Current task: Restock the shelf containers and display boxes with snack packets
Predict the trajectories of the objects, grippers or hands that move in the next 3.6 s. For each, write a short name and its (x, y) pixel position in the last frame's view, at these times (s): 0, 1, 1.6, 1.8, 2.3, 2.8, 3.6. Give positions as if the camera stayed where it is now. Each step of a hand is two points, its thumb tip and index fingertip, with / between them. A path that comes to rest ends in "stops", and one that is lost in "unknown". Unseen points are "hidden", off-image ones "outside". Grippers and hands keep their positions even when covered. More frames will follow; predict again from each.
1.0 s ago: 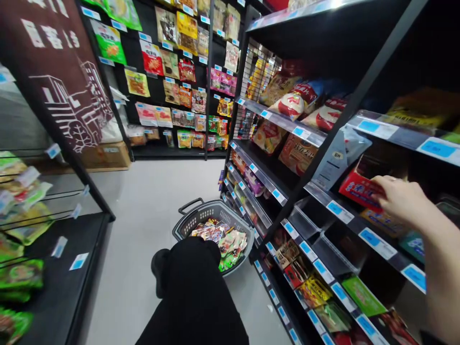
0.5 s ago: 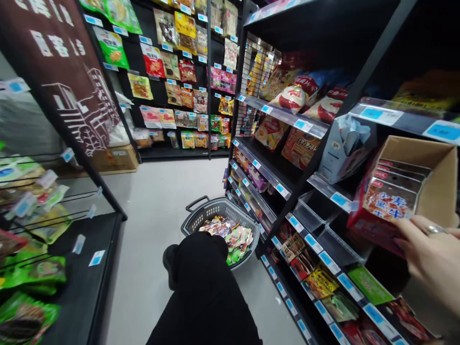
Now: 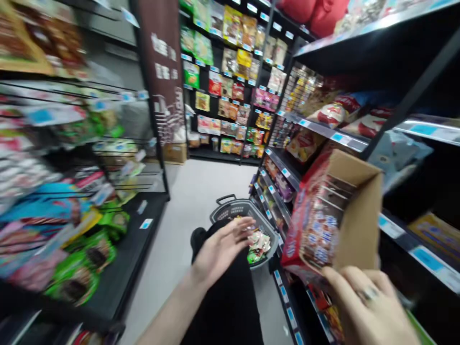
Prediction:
red cardboard display box: hidden (259, 236) (249, 225) (247, 224) (246, 223) (253, 227) (263, 235)
bunch of red snack packets: hidden hidden (296, 218) (296, 221) (294, 230) hidden hidden
left hand: (230, 228)/(248, 225) (243, 235)/(256, 234) (240, 228)/(248, 226) (237, 225)/(246, 219) (231, 228)/(246, 222) unknown

